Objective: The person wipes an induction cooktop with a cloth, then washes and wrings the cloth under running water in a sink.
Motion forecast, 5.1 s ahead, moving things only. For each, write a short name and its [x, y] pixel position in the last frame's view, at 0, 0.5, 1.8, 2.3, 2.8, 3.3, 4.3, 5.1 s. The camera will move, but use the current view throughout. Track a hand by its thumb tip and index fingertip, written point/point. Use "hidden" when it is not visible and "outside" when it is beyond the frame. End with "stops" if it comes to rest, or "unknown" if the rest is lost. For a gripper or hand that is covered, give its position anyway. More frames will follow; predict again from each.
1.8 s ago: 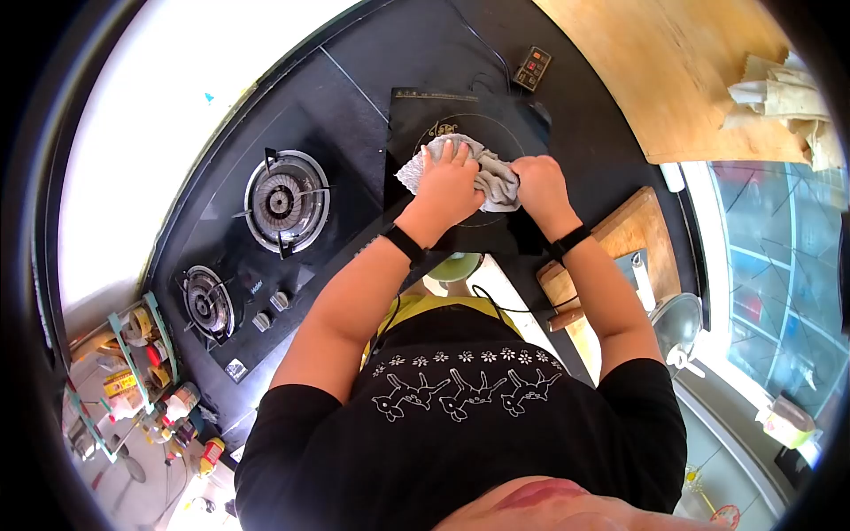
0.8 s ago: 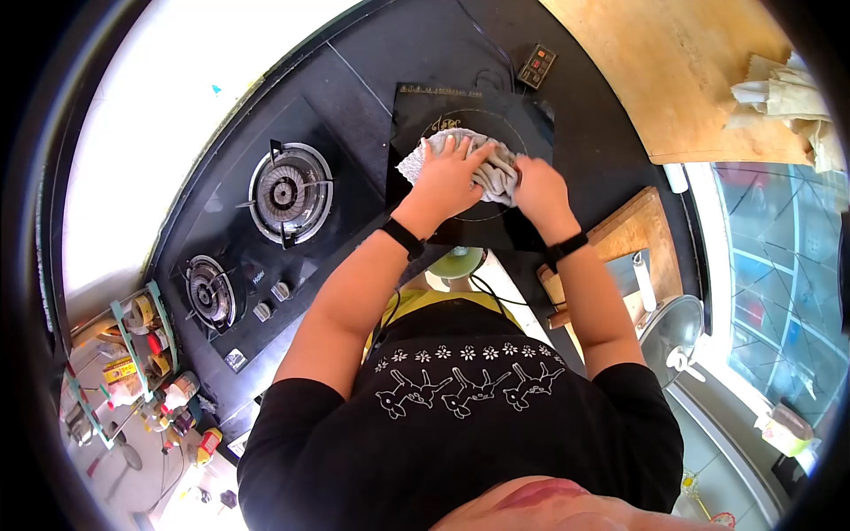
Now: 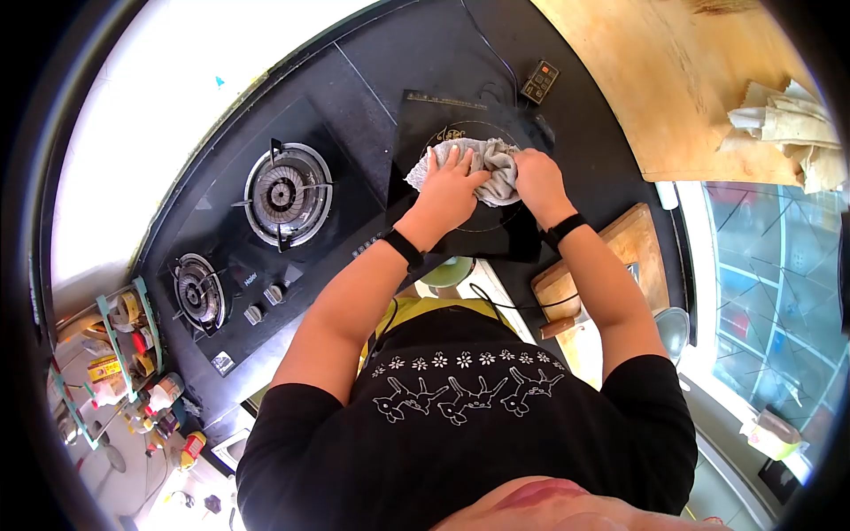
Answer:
grey-white cleaning cloth: [483, 166] [483, 160] [474, 151] [480, 154] [493, 200] [503, 171] stops
left hand: [469, 192]/[486, 172] [477, 191]/[495, 154] [476, 192]/[478, 146] [474, 191]/[478, 157] [474, 226]/[480, 202] [495, 197]/[497, 177] stops
right hand: [517, 165]/[515, 165] [512, 163]/[513, 165] [498, 125]/[498, 119] [506, 111]/[505, 107] [537, 203]/[534, 201] [543, 174]/[538, 173] [548, 144]/[545, 143] [547, 145]/[545, 147]

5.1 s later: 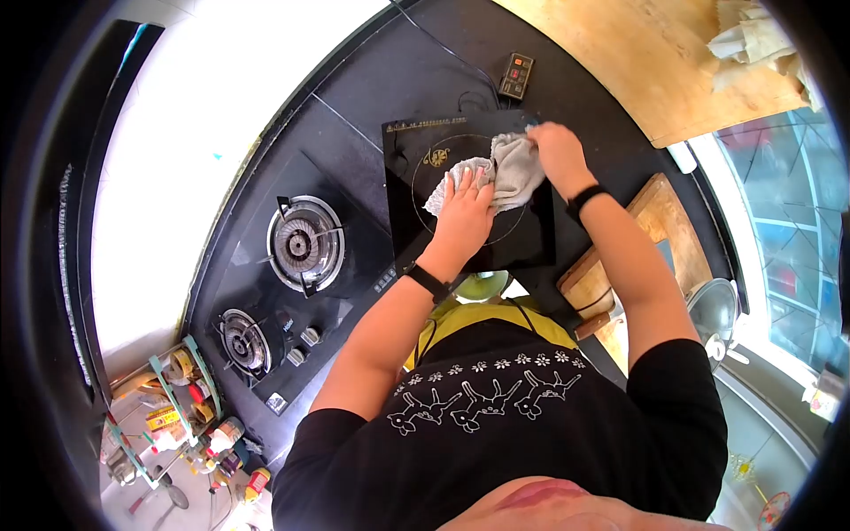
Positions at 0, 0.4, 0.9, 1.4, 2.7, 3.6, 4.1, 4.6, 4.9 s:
left hand: [492, 209]/[489, 190] [493, 207]/[490, 186] [493, 207]/[490, 188] [491, 208]/[489, 188] [506, 200]/[525, 163] [518, 197]/[518, 161] [516, 189]/[515, 157] [518, 193]/[517, 162] [516, 184]/[513, 153]
right hand: [534, 139]/[534, 142] [534, 138]/[535, 140] [532, 131]/[531, 132] [545, 170]/[544, 170] [535, 151]/[536, 150] [534, 139]/[533, 137] [523, 129]/[524, 130] [532, 141]/[533, 143] [521, 139]/[521, 137]

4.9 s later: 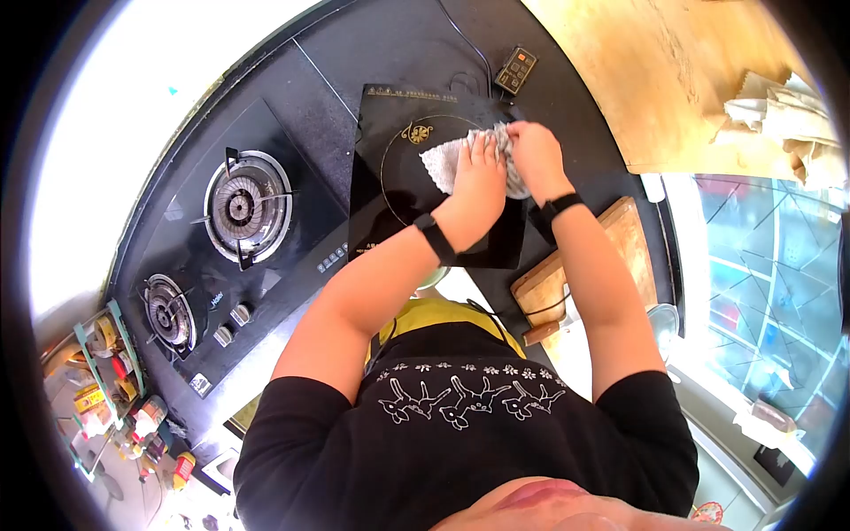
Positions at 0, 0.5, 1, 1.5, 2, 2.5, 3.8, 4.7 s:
grey-white cleaning cloth: [487, 158] [486, 167] [493, 141] [479, 221] [476, 203] [474, 205] [445, 133] [434, 140]
left hand: [494, 179]/[498, 147] [493, 190]/[494, 163] [495, 167]/[506, 137] [474, 252]/[491, 220] [476, 248]/[484, 207] [472, 248]/[482, 208] [453, 173]/[459, 131] [454, 176]/[454, 119]
right hand: [512, 135]/[510, 133] [511, 144]/[506, 142] [524, 116]/[523, 114] [512, 231]/[515, 208] [501, 216]/[509, 201] [497, 218]/[502, 207] [472, 139]/[481, 118] [466, 126]/[464, 127]

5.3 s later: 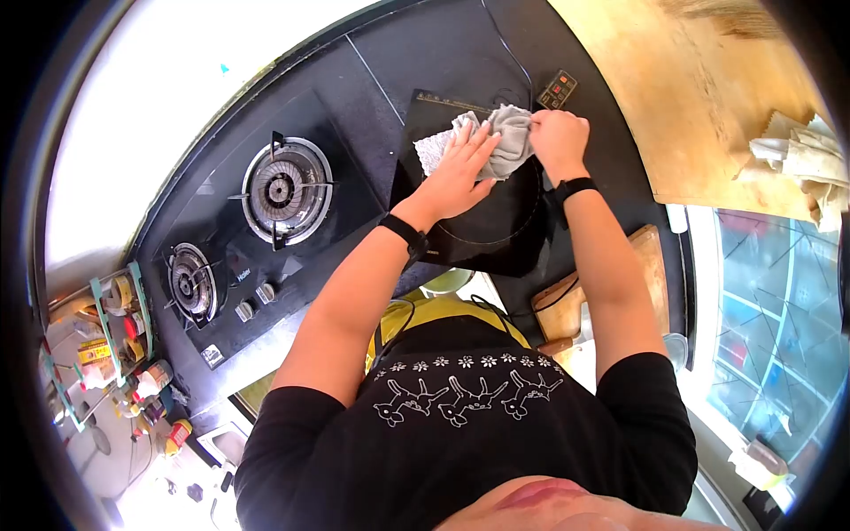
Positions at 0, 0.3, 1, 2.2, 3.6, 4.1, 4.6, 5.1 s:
left hand: [491, 183]/[500, 139] [487, 187]/[504, 144] [492, 195]/[509, 157] [487, 190]/[505, 160] [489, 179]/[501, 150] [487, 181]/[499, 155] stops
right hand: [535, 122]/[532, 122] [509, 152]/[507, 154] [529, 147]/[528, 147] [512, 158]/[511, 154] [537, 119]/[537, 117] [548, 116]/[552, 118] [550, 111]/[553, 115] [540, 109]/[548, 111]

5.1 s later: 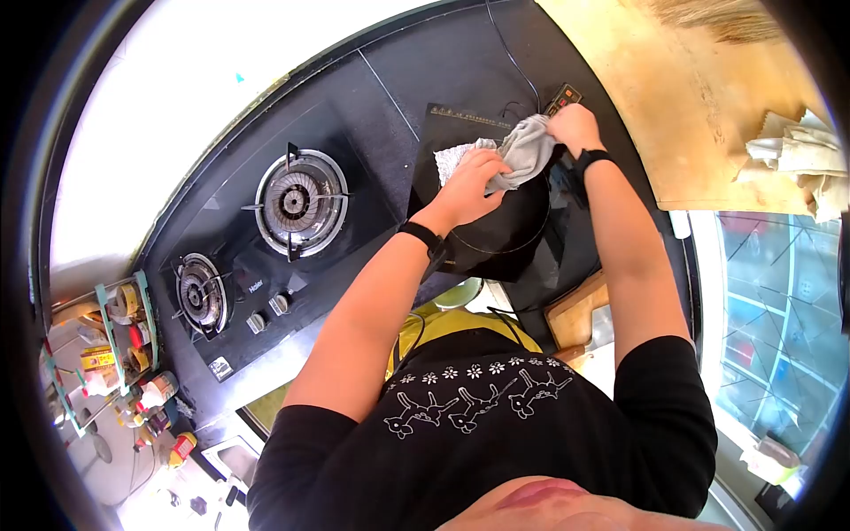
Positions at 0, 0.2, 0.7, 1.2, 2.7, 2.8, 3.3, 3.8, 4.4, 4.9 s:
grey-white cleaning cloth: [505, 155] [484, 148] [492, 150] [492, 150] [493, 155] [502, 158] [507, 158] [507, 156] [494, 153] [495, 159]
right hand: [548, 122]/[555, 124] [491, 107]/[497, 106] [503, 106]/[509, 108] [502, 108]/[507, 108] [509, 118]/[512, 116] [538, 134]/[541, 132] [552, 130]/[554, 131] [545, 126]/[550, 128] [511, 115]/[513, 114] [520, 129]/[522, 128]

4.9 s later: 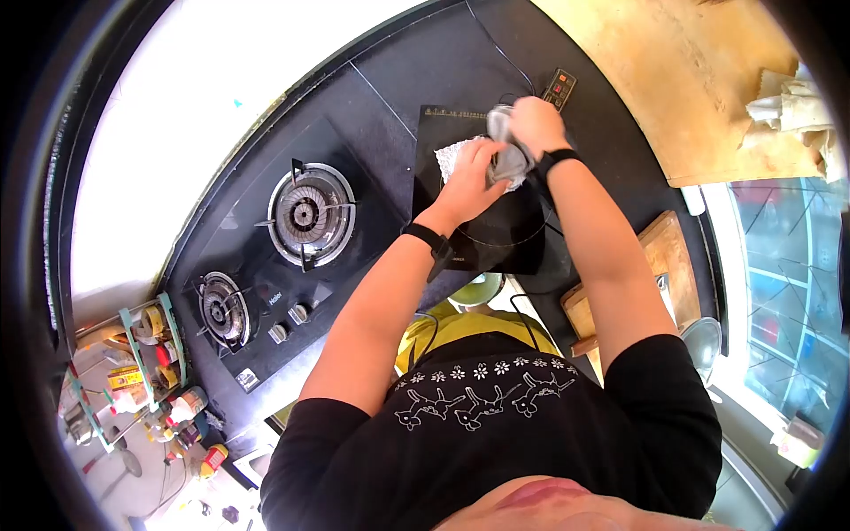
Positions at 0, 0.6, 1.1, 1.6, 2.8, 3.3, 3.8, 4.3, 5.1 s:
grey-white cleaning cloth: [494, 153] [495, 150] [498, 156] [500, 170] [510, 179] [511, 178] stops
left hand: [508, 187]/[504, 165] [506, 182]/[513, 157] [505, 183]/[512, 164] [503, 193]/[520, 165] [527, 205]/[526, 168] stops
right hand: [516, 119]/[519, 118] [516, 110]/[520, 109] [527, 119]/[527, 117] [540, 159]/[534, 152] [534, 129]/[534, 129] [539, 149]/[539, 147] [537, 152]/[536, 148] [535, 140]/[533, 138] [529, 127]/[529, 126]

